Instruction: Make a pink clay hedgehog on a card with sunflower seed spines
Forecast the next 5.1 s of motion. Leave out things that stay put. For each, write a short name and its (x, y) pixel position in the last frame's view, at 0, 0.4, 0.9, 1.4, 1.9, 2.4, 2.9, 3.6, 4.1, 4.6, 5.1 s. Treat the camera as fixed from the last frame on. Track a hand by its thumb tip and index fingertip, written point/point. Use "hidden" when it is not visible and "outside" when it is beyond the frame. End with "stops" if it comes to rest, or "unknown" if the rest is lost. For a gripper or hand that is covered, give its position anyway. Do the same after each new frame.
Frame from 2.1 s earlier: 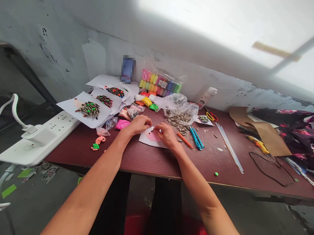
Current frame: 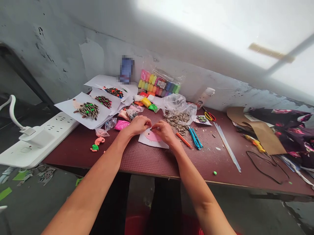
left hand: (147, 125)/(151, 127) (147, 126)/(150, 127) (147, 126)/(150, 127) (147, 126)/(150, 126) (147, 126)/(150, 127) (147, 126)/(150, 127) (145, 124)/(148, 126) (144, 120)/(149, 121) (145, 124)/(149, 126) stops
right hand: (153, 130)/(151, 130) (156, 127)/(154, 128) (155, 131)/(152, 132) (154, 131)/(151, 132) (154, 131)/(150, 133) (158, 126)/(156, 128) (173, 122)/(170, 123) (168, 122)/(166, 120) (170, 122)/(166, 121) (169, 123)/(168, 124) (164, 125)/(165, 127)

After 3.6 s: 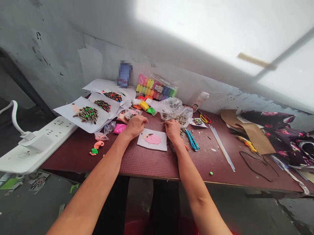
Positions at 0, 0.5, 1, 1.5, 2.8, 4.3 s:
left hand: (142, 123)/(148, 124) (143, 127)/(148, 128) (144, 127)/(148, 128) (143, 126)/(147, 128) (144, 126)/(147, 128) (143, 129)/(147, 130)
right hand: (165, 125)/(163, 123) (167, 124)/(164, 124) (167, 126)/(166, 127) (162, 128)/(163, 129) (153, 134)/(150, 135) (152, 135)/(150, 137)

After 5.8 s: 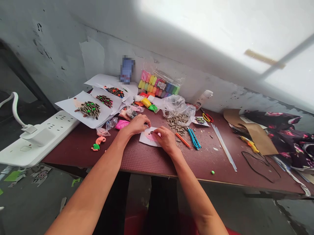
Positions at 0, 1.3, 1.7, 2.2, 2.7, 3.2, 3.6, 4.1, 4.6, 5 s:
small clear bag of pale pink clay: (134, 111) (134, 111) (134, 111) (134, 111) (134, 111) (134, 111) (139, 97) (146, 106) (149, 109) (150, 110)
left hand: (146, 126)/(149, 128) (146, 127)/(149, 128) (146, 126)/(149, 128) (142, 116)/(148, 113) (138, 114)/(145, 108) (142, 118)/(147, 116) (140, 120)/(145, 119) (148, 106)/(144, 104) (151, 109)/(149, 110) (152, 109)/(149, 111)
right hand: (154, 133)/(152, 134) (154, 130)/(153, 131) (155, 131)/(153, 132) (163, 121)/(160, 121) (144, 122)/(142, 123) (146, 110)/(145, 113) (145, 103)/(145, 105) (149, 113)/(153, 117) (153, 114)/(152, 116) (153, 115)/(151, 116)

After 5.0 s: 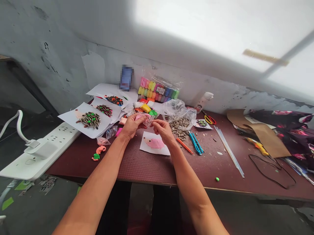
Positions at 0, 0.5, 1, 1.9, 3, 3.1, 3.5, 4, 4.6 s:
small clear bag of pale pink clay: (145, 119) (145, 120) (145, 120) (144, 120) (143, 121) (143, 121) (146, 122) (146, 127) (147, 129)
left hand: (150, 116)/(147, 117) (149, 117)/(148, 117) (150, 118)/(149, 118) (151, 118)/(148, 117) (150, 118)/(146, 117) (150, 118)/(146, 118) (151, 118)/(147, 120) (151, 119)/(149, 122) (153, 123)/(150, 123)

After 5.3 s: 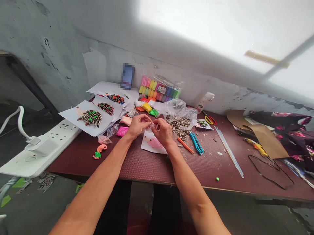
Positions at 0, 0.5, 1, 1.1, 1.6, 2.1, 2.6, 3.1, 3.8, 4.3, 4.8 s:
small clear bag of pale pink clay: (149, 127) (149, 125) (148, 123) (147, 122) (147, 121) (142, 118) (133, 114) stops
small piece of pink clay: hidden hidden hidden (153, 123) (153, 121) (155, 122) (154, 123) (152, 121) (157, 130) (155, 135) (154, 136)
left hand: (153, 123)/(151, 122) (153, 122)/(150, 121) (150, 119)/(148, 118) (149, 118)/(147, 117) (149, 117)/(147, 116) (142, 117)/(144, 112) (157, 122)/(155, 125) (155, 121)/(152, 120) (155, 128)/(154, 124) (151, 133)/(152, 131) (148, 133)/(152, 132)
right hand: (154, 126)/(152, 124) (154, 127)/(152, 122) (153, 125)/(154, 122) (153, 124)/(155, 123) (153, 123)/(152, 120) (155, 122)/(155, 123) (151, 122)/(156, 124) (152, 121)/(152, 123) (155, 129)/(155, 131) (155, 136)/(155, 139) (155, 137)/(154, 138)

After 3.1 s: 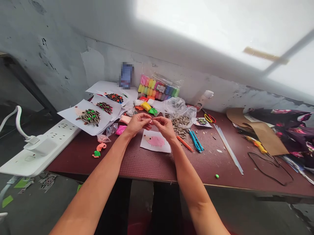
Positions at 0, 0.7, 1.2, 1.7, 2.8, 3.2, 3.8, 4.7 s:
small piece of pink clay: (152, 119) (156, 128) (154, 134) (153, 134) (154, 137) (153, 138) hidden hidden
left hand: (155, 119)/(151, 118) (155, 127)/(153, 123) (151, 131)/(152, 129) (147, 132)/(151, 131) (144, 129)/(149, 129) stops
right hand: (151, 120)/(151, 121) (154, 128)/(155, 130) (154, 135)/(155, 137) (154, 135)/(153, 136) (159, 137)/(153, 136) (158, 138)/(151, 136) (157, 139)/(150, 138) (158, 140)/(153, 140)

